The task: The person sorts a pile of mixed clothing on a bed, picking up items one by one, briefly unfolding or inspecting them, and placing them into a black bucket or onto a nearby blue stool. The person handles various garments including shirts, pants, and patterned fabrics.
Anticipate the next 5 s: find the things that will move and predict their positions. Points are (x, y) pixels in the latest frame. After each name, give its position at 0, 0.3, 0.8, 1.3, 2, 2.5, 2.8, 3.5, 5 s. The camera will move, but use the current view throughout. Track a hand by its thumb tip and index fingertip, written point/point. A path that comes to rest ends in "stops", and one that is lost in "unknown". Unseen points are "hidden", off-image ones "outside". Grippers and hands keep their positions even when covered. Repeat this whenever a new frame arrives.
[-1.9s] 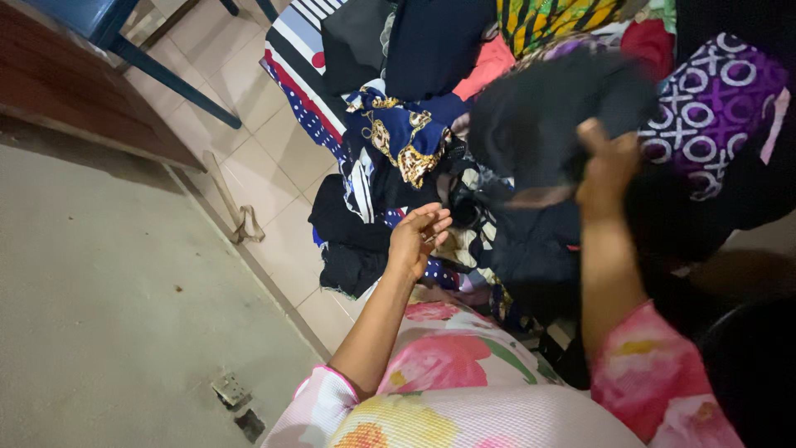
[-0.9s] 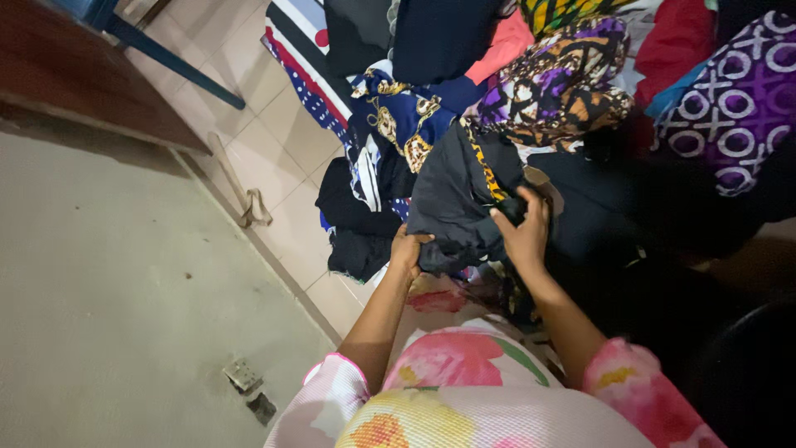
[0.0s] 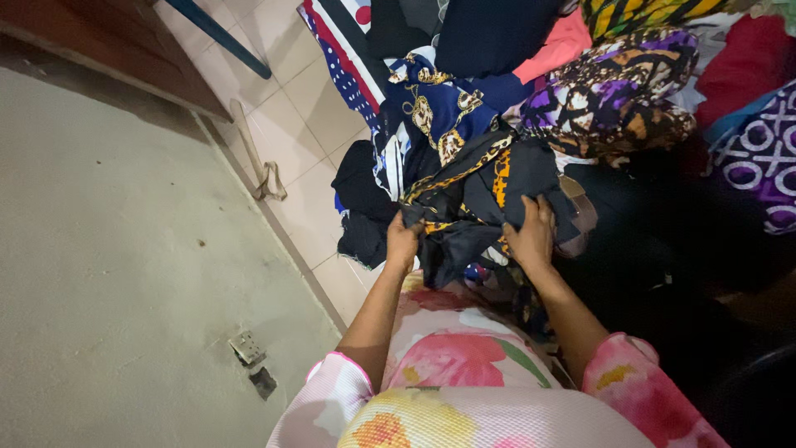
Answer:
black garment with orange leopard-print trim: (479, 205) (471, 206) (464, 207) (464, 213) (530, 215) (630, 217) (621, 223) (565, 229) (477, 222)
left hand: (424, 221)/(421, 211) (405, 208)/(403, 202) (390, 198)/(389, 192) (388, 197)/(387, 192) (393, 188)/(393, 183) (445, 174)/(431, 167) (519, 239)/(500, 209) (482, 220)/(465, 204) (392, 250)/(402, 231)
right hand: (503, 226)/(524, 195) (488, 232)/(534, 186) (496, 236)/(529, 193) (535, 223)/(528, 201) (652, 246)/(659, 223) outside (773, 275)/(787, 254) (652, 282)/(656, 255) (547, 238)/(523, 218)

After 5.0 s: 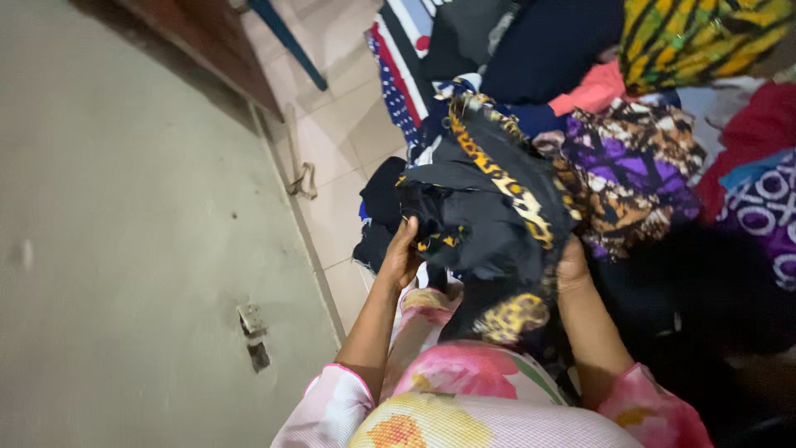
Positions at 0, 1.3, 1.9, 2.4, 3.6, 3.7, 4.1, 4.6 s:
black garment with orange leopard-print trim: (491, 212) (433, 236) (254, 161) (198, 149) outside outside outside outside
left hand: (410, 222)/(422, 211) (341, 229)/(340, 211) (261, 202)/(230, 178) (207, 176)/(199, 166) outside outside outside outside
right hand: (554, 235)/(534, 216) (504, 206)/(501, 184) (291, 167)/(297, 141) (190, 162)/(189, 147) outside outside outside outside

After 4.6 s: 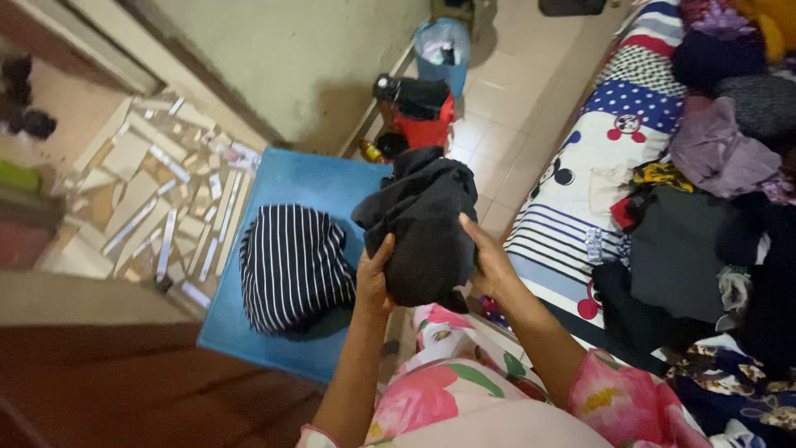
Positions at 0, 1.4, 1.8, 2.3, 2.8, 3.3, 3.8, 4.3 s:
black garment with orange leopard-print trim: (423, 228) outside outside outside outside outside outside outside
left hand: (390, 238)/(392, 221) outside outside outside outside outside outside outside
right hand: (465, 217)/(445, 220) outside outside outside outside outside outside outside

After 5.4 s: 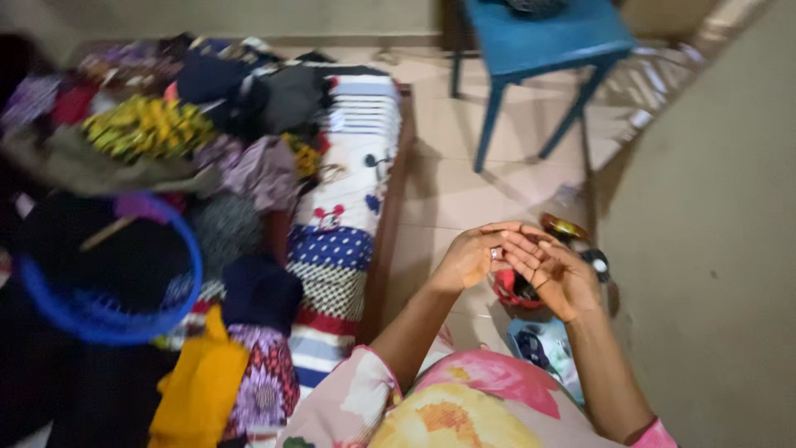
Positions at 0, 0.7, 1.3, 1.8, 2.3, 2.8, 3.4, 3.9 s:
left hand: (501, 234)/(516, 227) (357, 183)/(368, 175) (299, 123)/(307, 118) (285, 92)/(291, 86) (261, 84)/(273, 80) (214, 70)/(226, 68) (112, 98)/(121, 94) (119, 149)/(123, 145)
right hand: (548, 244)/(525, 231) (380, 175)/(367, 171) (317, 107)/(307, 110) (302, 59)/(291, 70) (287, 48)/(277, 63) (237, 38)/(229, 53) (113, 56)/(116, 75) (102, 112)/(110, 128)

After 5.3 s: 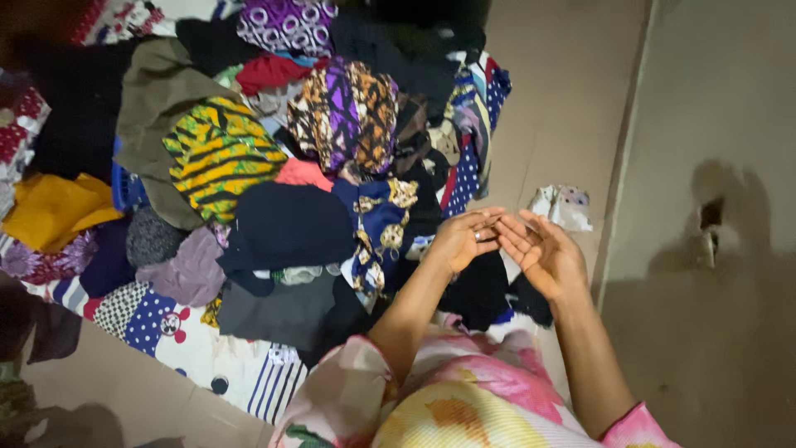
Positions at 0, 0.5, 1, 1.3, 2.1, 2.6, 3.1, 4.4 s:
left hand: (484, 214)/(500, 212) (423, 101)/(438, 96) (465, 44)/(476, 41) (503, 17)/(508, 6) outside outside outside (473, 5)/(467, 1)
right hand: (545, 217)/(523, 213) (474, 81)/(456, 85) (511, 19)/(494, 28) outside/(520, 2) outside outside outside outside

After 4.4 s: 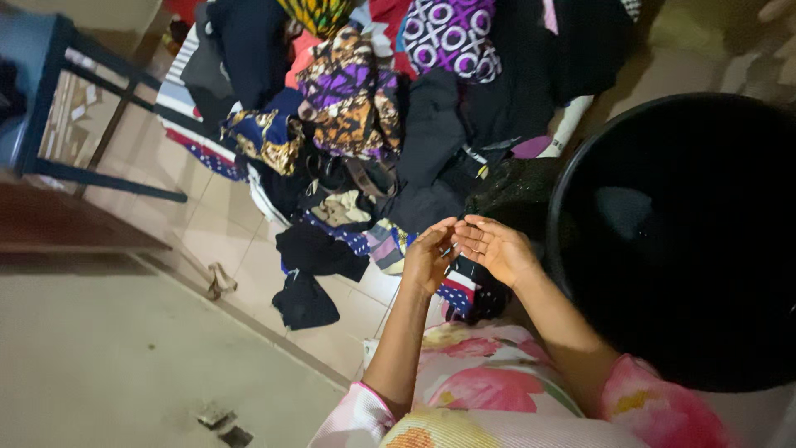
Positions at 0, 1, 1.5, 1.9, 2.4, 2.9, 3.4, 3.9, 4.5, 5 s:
black garment with white and yellow roses: (475, 163) (475, 163) (475, 163) (506, 160) (497, 147) (476, 140) (457, 149) (438, 140) (410, 155) (428, 179)
left hand: (441, 230)/(451, 222) (468, 212)/(476, 204) (474, 211)/(481, 204) (471, 224)/(476, 220) (483, 219)/(463, 172) (448, 171)/(450, 145) (421, 115)/(435, 133) (381, 112)/(400, 113) (330, 121)/(347, 116) (413, 143)/(427, 126)
right hand: (485, 222)/(469, 219) (508, 197)/(491, 197) (503, 185)/(504, 176) (519, 163)/(518, 163) (503, 176)/(494, 173) (508, 152)/(497, 137) (499, 108)/(461, 107) (472, 70)/(461, 81) (474, 105)/(465, 83) (436, 98)/(433, 62)

